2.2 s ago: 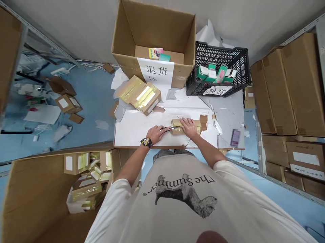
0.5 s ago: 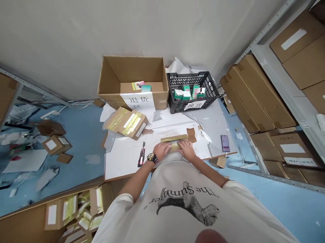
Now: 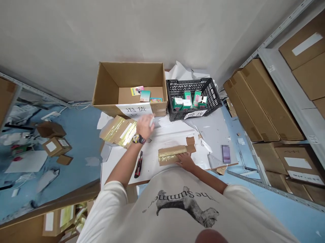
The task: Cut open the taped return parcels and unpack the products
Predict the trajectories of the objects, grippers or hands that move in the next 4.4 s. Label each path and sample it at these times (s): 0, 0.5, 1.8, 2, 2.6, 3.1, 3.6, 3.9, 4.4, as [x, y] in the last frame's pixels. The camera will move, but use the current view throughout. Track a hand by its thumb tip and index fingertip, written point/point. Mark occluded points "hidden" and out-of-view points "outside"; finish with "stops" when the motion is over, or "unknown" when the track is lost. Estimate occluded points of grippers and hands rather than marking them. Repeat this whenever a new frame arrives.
left hand: [155, 122]/[154, 119] [147, 118]/[147, 118] [168, 158]/[165, 159] [164, 161]/[165, 151] [166, 163]/[165, 146] [165, 164]/[165, 146] [167, 165]/[165, 147] [167, 165]/[165, 147] [165, 161]/[164, 143]
right hand: [175, 162]/[175, 156] [175, 164]/[175, 157] [177, 156]/[176, 154] [186, 154]/[183, 151] [176, 156]/[171, 150] [168, 156]/[165, 151] [173, 154]/[172, 151] [172, 156]/[167, 151] [172, 153]/[167, 148]

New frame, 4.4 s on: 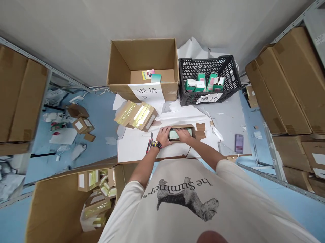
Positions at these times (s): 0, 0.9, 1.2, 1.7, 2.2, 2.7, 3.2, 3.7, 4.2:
green and white product box: [178, 134] [190, 127] [176, 135] [169, 136] [178, 152] [192, 156] [192, 162] [195, 162] [195, 166]
left hand: [172, 143]/[172, 125] [178, 134]/[175, 119] [181, 134]/[177, 124] [168, 131]/[164, 126] [177, 149]/[174, 136] [184, 150]/[184, 142] [184, 151]/[180, 139] [188, 149]/[184, 143] [189, 154]/[186, 148]
right hand: [180, 136]/[175, 131] [188, 127]/[192, 119] [182, 133]/[179, 125] [187, 126]/[192, 120] [182, 141]/[183, 132] [184, 151]/[184, 140] [182, 150]/[179, 138] [190, 145]/[187, 143] [190, 146]/[184, 142]

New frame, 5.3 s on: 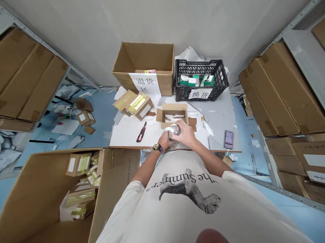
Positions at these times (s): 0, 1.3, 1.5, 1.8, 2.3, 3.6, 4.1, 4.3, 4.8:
pale blue tumbler: [174, 130] [175, 120] [175, 122] [175, 124] [177, 131] [173, 132] [171, 135] hidden hidden
left hand: [177, 141]/[172, 130] [170, 128]/[171, 125] [171, 129]/[170, 125] [171, 130]/[172, 126] [177, 138]/[170, 130] [179, 133]/[171, 131] [165, 133]/[163, 130] [168, 136]/[167, 128] [170, 142]/[168, 132]
right hand: [173, 133]/[174, 125] [177, 115]/[175, 113] [178, 115]/[175, 113] [179, 115]/[175, 114] [175, 128]/[176, 122] [179, 135]/[178, 133] [178, 134]/[177, 130] [176, 136]/[174, 130] [174, 142]/[172, 131]

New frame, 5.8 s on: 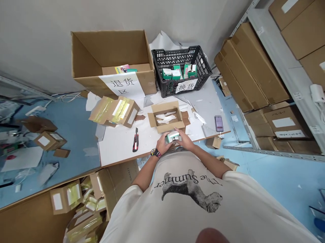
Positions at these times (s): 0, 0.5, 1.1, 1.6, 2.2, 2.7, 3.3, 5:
small taped cardboard parcel: [167, 117] [167, 117] [167, 117] [167, 117] [167, 117] [167, 114] [179, 118] hidden
green and white product box: [173, 137] [171, 136] [171, 138] [182, 98] [167, 69] [170, 67] stops
left hand: [172, 142]/[169, 133] [170, 141]/[169, 132] [171, 143]/[171, 133] [181, 104]/[179, 88] [168, 70]/[167, 64] [150, 103]/[143, 98] [161, 122]/[159, 123] [140, 139]/[137, 136]
right hand: [176, 141]/[173, 127] [175, 140]/[171, 132] [173, 141]/[170, 136] [183, 102]/[179, 89] [168, 72]/[164, 63] [181, 105]/[181, 97] [199, 123]/[197, 122] [160, 224]/outside

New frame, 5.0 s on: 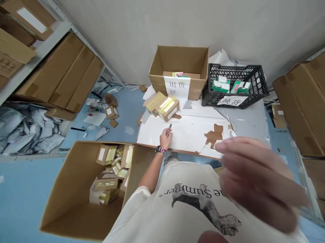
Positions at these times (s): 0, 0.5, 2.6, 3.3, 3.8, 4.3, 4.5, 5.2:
red and black utility knife: [168, 131] [165, 134] [165, 134] [165, 134] [165, 134] [179, 130] [185, 129] [216, 134]
yellow-taped parcel with white labels: [168, 107] [169, 107] [201, 120] [196, 122] [196, 128] [193, 129] [193, 128] [189, 121]
left hand: [172, 133]/[170, 129] [170, 119]/[165, 107] [198, 131]/[196, 121] [178, 126]/[181, 126] [178, 127]/[180, 127] unknown
right hand: [202, 186]/[197, 194] [192, 121]/[186, 117] [215, 125]/[211, 124] [209, 130]/[210, 121] [210, 129]/[207, 127] [207, 130]/[207, 127] [199, 127]/[198, 124] [217, 125]/[219, 129]

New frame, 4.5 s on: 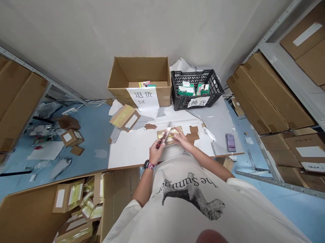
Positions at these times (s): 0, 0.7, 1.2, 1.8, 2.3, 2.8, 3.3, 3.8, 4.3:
red and black utility knife: [162, 138] [192, 136] [192, 135] [171, 136] [166, 136] [188, 132] [188, 134] [186, 130] [185, 137]
yellow-taped parcel with white labels: [170, 136] [166, 129] [165, 133] [168, 136] [169, 137] stops
left hand: [161, 143]/[159, 139] [162, 138]/[156, 126] [162, 144]/[157, 130] [165, 145]/[159, 130] [163, 143]/[160, 132] [163, 143]/[161, 133] [170, 139]/[168, 129] [174, 133]/[173, 126] [172, 132]/[173, 128]
right hand: [175, 134]/[174, 131] [191, 128]/[194, 130] [190, 129]/[191, 129] [174, 137]/[168, 135] [170, 140]/[167, 137] [191, 134]/[188, 133] [190, 138]/[184, 132] [188, 135]/[185, 130] [188, 139]/[185, 134]

